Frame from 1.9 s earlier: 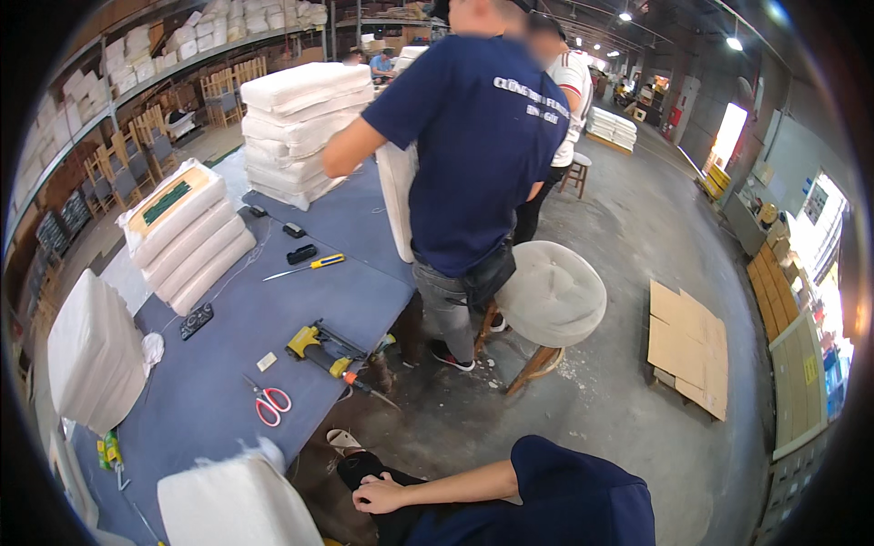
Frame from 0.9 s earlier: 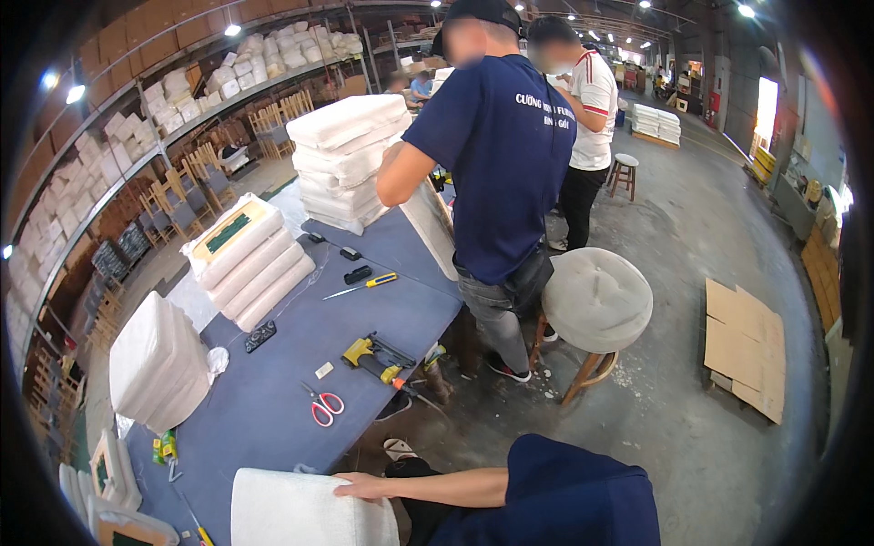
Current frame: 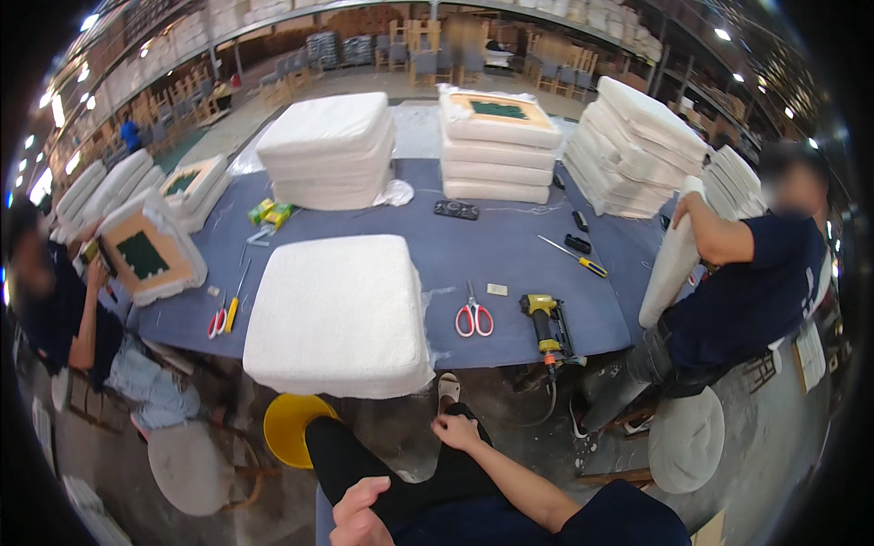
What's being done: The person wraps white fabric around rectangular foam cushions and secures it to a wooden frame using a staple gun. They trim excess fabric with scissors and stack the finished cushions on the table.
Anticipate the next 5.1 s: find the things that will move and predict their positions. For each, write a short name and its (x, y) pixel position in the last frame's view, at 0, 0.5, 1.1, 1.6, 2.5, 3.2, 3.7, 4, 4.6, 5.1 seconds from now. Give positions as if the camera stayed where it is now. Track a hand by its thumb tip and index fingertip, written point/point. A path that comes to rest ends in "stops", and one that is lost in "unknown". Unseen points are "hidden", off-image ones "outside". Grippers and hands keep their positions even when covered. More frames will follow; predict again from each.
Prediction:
white fabric-covered seat cushion: (337, 314) (337, 314) (337, 314) (338, 323) (335, 320) (335, 317) (354, 337) (352, 354) stops
right hand: (438, 432)/(441, 427) (437, 425)/(437, 423) (436, 397)/(429, 399) (440, 363)/(427, 366) (433, 371)/(423, 373) (493, 448)/(495, 447) (504, 425)/(503, 421) (484, 339)/(488, 326) stops

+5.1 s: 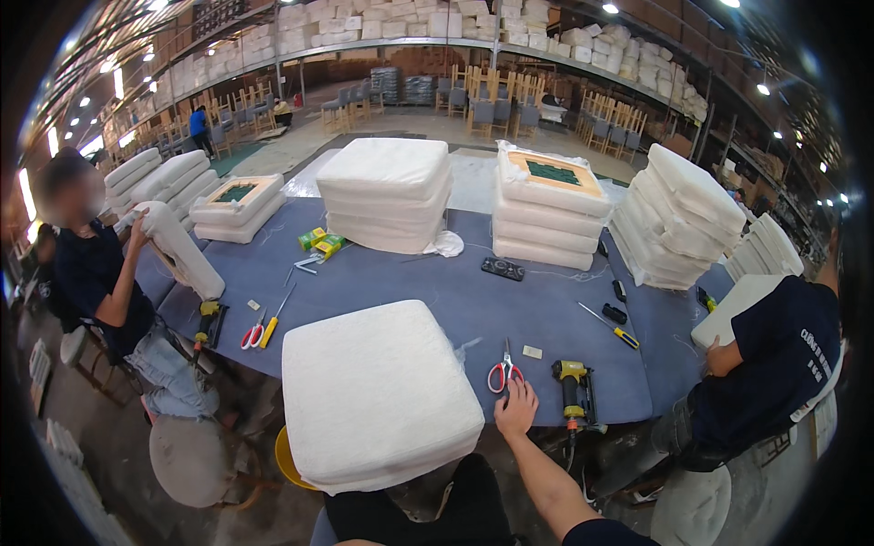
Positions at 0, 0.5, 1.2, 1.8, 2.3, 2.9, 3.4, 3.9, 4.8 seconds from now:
white fabric-covered seat cushion: (378, 393) (378, 393) (378, 393) (378, 393) (378, 393) (378, 393) (383, 397) (375, 392) (383, 339)
left hand: outside outside outside outside outside outside (344, 461)/(337, 439) (307, 464)/(292, 445) (306, 369)/(283, 352)
right hand: (504, 399)/(512, 380) (504, 399)/(512, 380) (504, 399)/(511, 380) (504, 398)/(512, 380) (505, 399)/(512, 380) (503, 398)/(511, 380) (502, 401)/(511, 381) (508, 399)/(513, 380) (504, 325)/(497, 333)

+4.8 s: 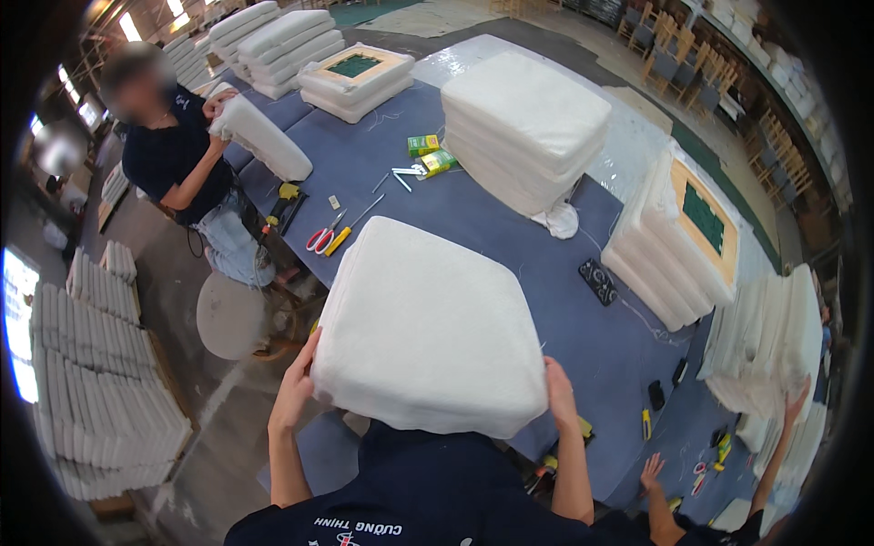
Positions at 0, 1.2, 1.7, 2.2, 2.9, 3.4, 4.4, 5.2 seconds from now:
white fabric-covered seat cushion: (430, 328) (544, 276) (545, 293) (565, 300) (555, 282) (547, 259) (559, 265) (523, 228)
left hand: (326, 377)/(321, 327) (560, 302)/(593, 227) (580, 326)/(605, 280) (613, 285)/(637, 253) (563, 318)/(600, 271) (550, 267)/(589, 254) (585, 211)/(584, 236) (553, 186)/(564, 160)
right hand: (550, 368)/(543, 362) (618, 303)/(594, 306) (627, 318)/(615, 293) (632, 323)/(614, 294) (632, 295)/(613, 270) (622, 275)/(607, 249) (573, 288)/(553, 292) (543, 352)/(558, 338)

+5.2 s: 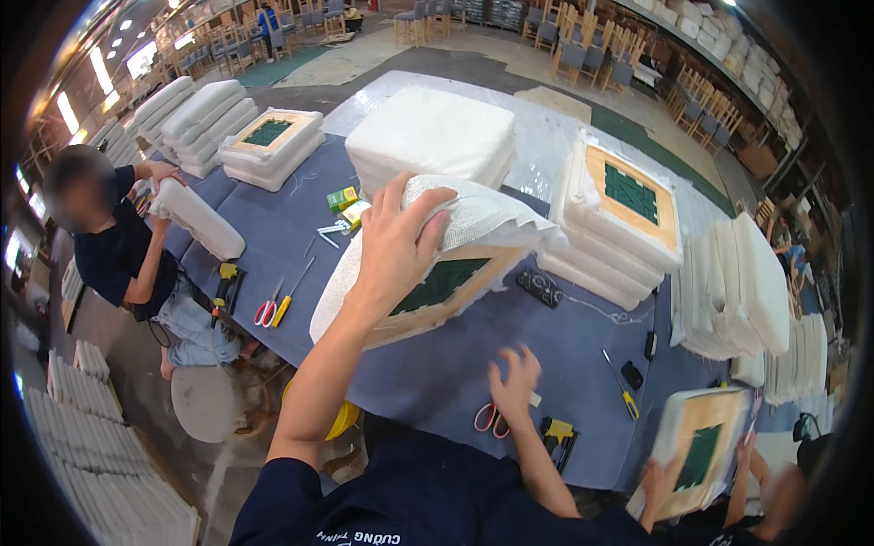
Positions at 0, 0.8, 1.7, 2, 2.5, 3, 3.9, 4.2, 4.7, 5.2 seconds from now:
white fabric-covered seat cushion: (430, 266) (419, 271) (401, 294) (360, 320) (458, 270) (473, 344) (478, 333) (484, 332) (479, 323) (446, 268)
yellow pneumatic staple gun: (559, 440) (542, 371) (527, 379) (556, 427) (563, 422) stops
left hand: (442, 222)/(447, 193) (424, 245)/(428, 204) (338, 310)/(339, 238) (398, 326)/(410, 268) (413, 321)/(380, 250) (466, 396)/(445, 333) (480, 369)/(494, 330) (479, 378)/(496, 348) (472, 394)/(496, 320) (440, 245)/(443, 212)
right hand: (495, 372)/(507, 356) (533, 380)/(549, 354) (515, 385)/(536, 351) (540, 416)/(558, 408) (525, 369)/(517, 354) (465, 415)/(466, 394) (501, 368)/(502, 343) (510, 368)/(509, 338) (494, 361)/(495, 333) (459, 358)/(459, 349)

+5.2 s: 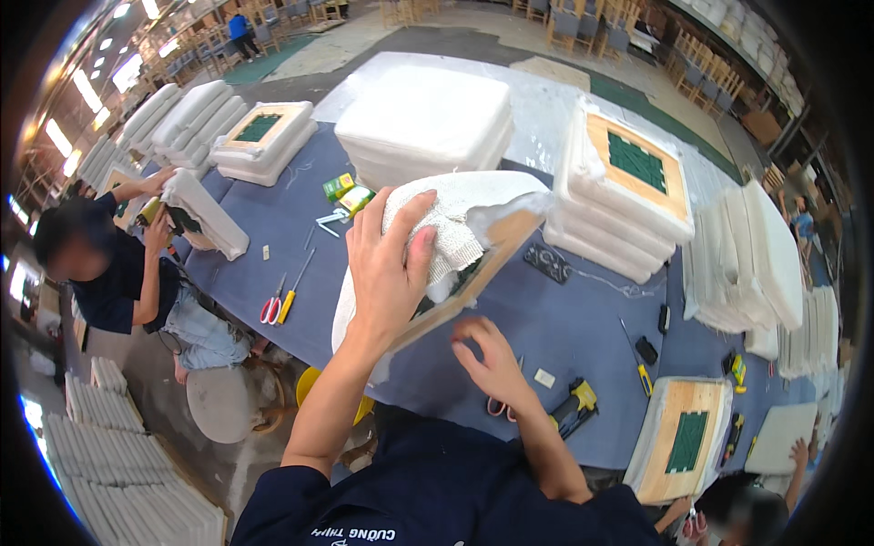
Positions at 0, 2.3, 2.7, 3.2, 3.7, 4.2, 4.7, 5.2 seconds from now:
white fabric-covered seat cushion: (437, 259) (415, 314) (460, 316) (460, 280) (376, 303) (384, 324) (391, 307) (396, 290)
yellow pneumatic staple gun: (574, 407) (554, 399) (566, 410) stops
left hand: (429, 235)/(428, 199) (378, 381)/(327, 294) (446, 378)/(421, 291) (393, 338)/(372, 266) (420, 304)/(414, 241) (423, 342)/(447, 270) (443, 307)/(472, 273) (501, 257)/(497, 215)
right hand: (462, 347)/(461, 338) (543, 411)/(561, 392) (473, 365)/(474, 356) (509, 316)/(491, 299) (491, 363)/(471, 354) (501, 321)/(459, 322) (493, 307)/(482, 300) (498, 264)/(481, 262)

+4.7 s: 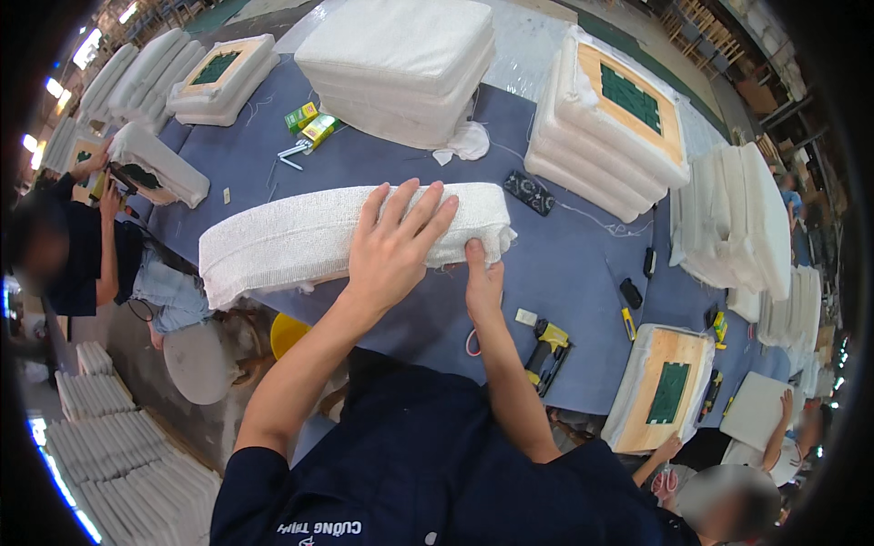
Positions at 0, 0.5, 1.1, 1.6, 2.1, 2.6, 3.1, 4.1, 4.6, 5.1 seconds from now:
white fabric-covered seat cushion: (355, 242) (361, 221) (361, 230) (360, 234) (359, 237) (335, 237) (336, 227) (341, 232) (337, 233) (342, 247)
yellow pneumatic staple gun: (548, 355) (548, 355) (549, 352) (559, 265) (505, 217) (437, 240) (471, 214) (417, 240) (465, 223) (436, 233)
left hand: (415, 239)/(448, 200) (481, 182)/(477, 135) (467, 164)/(460, 113) (466, 183)/(463, 127) (447, 183)/(458, 125) (406, 124)/(411, 115) (413, 159)/(424, 111) (375, 136)/(383, 115) (388, 183)/(408, 132) (384, 198)/(412, 134)
right hand: (472, 239)/(459, 231) (478, 190)/(458, 189) (530, 346)/(569, 348) (527, 270)/(527, 264) (466, 222)/(470, 209) (414, 245)/(421, 237) (440, 228)/(442, 213) (390, 254)/(406, 223) (421, 222)/(428, 213) (402, 232)/(410, 217)

